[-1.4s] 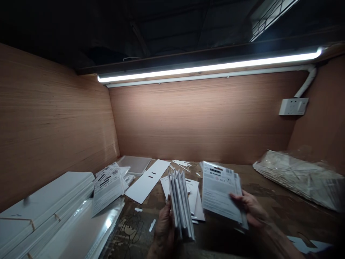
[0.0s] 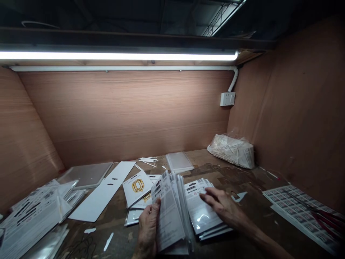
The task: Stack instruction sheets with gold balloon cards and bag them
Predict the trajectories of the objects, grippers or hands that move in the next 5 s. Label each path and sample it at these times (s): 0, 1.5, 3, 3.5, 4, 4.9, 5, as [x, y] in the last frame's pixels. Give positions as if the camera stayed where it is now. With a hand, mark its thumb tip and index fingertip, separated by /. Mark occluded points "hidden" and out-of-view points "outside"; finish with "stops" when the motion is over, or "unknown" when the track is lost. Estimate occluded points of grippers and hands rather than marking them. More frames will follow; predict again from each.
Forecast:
stack of bagged gold balloon cards: [170, 214] [171, 222] hidden [174, 219] [173, 218] [162, 207] [163, 207]
stack of bagged gold balloon cards: [205, 209] [209, 203] hidden [206, 212] [207, 213] [200, 215] [200, 215]
right hand: [201, 196]/[201, 192] [200, 226]/[194, 206] unknown

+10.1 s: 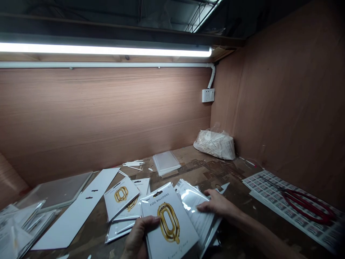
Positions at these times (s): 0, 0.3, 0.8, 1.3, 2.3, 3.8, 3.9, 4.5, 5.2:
stack of bagged gold balloon cards: [168, 223] [168, 224] [133, 218] [142, 219] [178, 210] [193, 218] [192, 212] [199, 213] [192, 212]
stack of bagged gold balloon cards: [199, 213] [197, 212] [194, 186] [186, 212] [190, 236] [186, 212] [182, 210] [188, 219] [180, 218]
left hand: [160, 219]/[162, 212] [160, 219]/[163, 213] [126, 219]/[127, 210] [133, 215]/[135, 205] [173, 205]/[169, 200] unknown
right hand: [198, 206]/[202, 196] [197, 209]/[199, 207] [199, 196]/[193, 188] [191, 228]/[186, 225] [180, 208]/[187, 195] [202, 216]/[199, 210] [198, 218]/[197, 212] [194, 206]/[189, 208] [189, 199]/[182, 207]

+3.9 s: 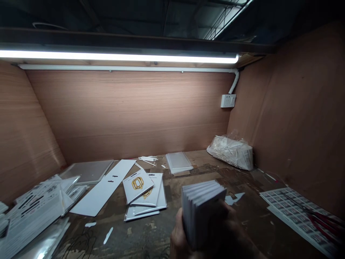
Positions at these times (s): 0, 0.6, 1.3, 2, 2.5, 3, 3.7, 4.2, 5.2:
stack of bagged gold balloon cards: [205, 210] [213, 211] [205, 210] [185, 210] [194, 203] [198, 203] [202, 204] [208, 207] [231, 201]
stack of bagged gold balloon cards: [197, 205] [203, 213] [194, 211] [174, 213] [186, 204] [189, 203] [191, 205] [188, 206] [189, 212]
left hand: [207, 242]/[186, 206] [217, 242]/[201, 194] [190, 198]/[189, 193] [186, 202]/[182, 195] [190, 188]/[187, 192] [191, 187]/[188, 194] [194, 190]/[189, 194] [192, 191]/[188, 194] [178, 202]/[177, 207]
right hand: [211, 216]/[210, 211] [207, 205]/[202, 206] [202, 199]/[195, 204] [188, 202]/[185, 198] [199, 188]/[197, 206] [196, 198]/[199, 210] [196, 206]/[197, 210] [204, 207]/[204, 209] [238, 209]/[233, 202]

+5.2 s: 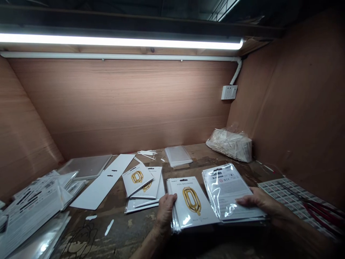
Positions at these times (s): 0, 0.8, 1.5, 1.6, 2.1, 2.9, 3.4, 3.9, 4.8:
stack of bagged gold balloon cards: [231, 193] [217, 199] [189, 195] [176, 187] [135, 185] [130, 189] [127, 189] [157, 202] [157, 188]
stack of bagged gold balloon cards: [189, 204] [183, 208] [182, 226] stops
single bagged gold balloon card: [191, 201] [184, 206] [201, 231] [201, 231] [189, 211] [199, 168] [199, 170] [195, 173] [189, 201]
left hand: [177, 194]/[176, 200] [177, 206]/[166, 200] [188, 190]/[186, 176] [170, 183]/[169, 175] [134, 186]/[134, 180] [129, 188]/[130, 183] [127, 189]/[128, 184] [148, 201]/[146, 199] [147, 188]/[151, 181]
right hand: [238, 200]/[232, 193] [223, 204]/[220, 197] [202, 197]/[190, 182] [201, 185]/[195, 176] [208, 256]/[192, 209] [219, 173]/[213, 162] [217, 167]/[214, 159] [211, 172]/[210, 164] [197, 202]/[203, 205]

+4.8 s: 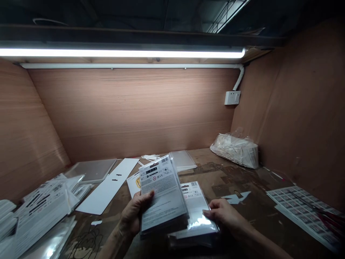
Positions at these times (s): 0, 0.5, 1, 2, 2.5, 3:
stack of bagged gold balloon cards: [163, 194] [151, 201] [166, 207] [183, 210] [183, 209] [177, 202]
stack of bagged gold balloon cards: [191, 234] [191, 234] [191, 234] [188, 242] [189, 245] [177, 219]
single bagged gold balloon card: [196, 209] [190, 217] [193, 214] hidden hidden hidden
left hand: [154, 194]/[156, 186] [141, 200]/[143, 199] [161, 203]/[162, 197] [179, 206]/[168, 203] [179, 207]/[169, 203] [173, 209]/[164, 196]
right hand: [204, 210]/[210, 213] [199, 214]/[207, 223] [197, 211]/[200, 214] [189, 210]/[194, 206] [188, 202]/[189, 203] [198, 223]/[191, 196]

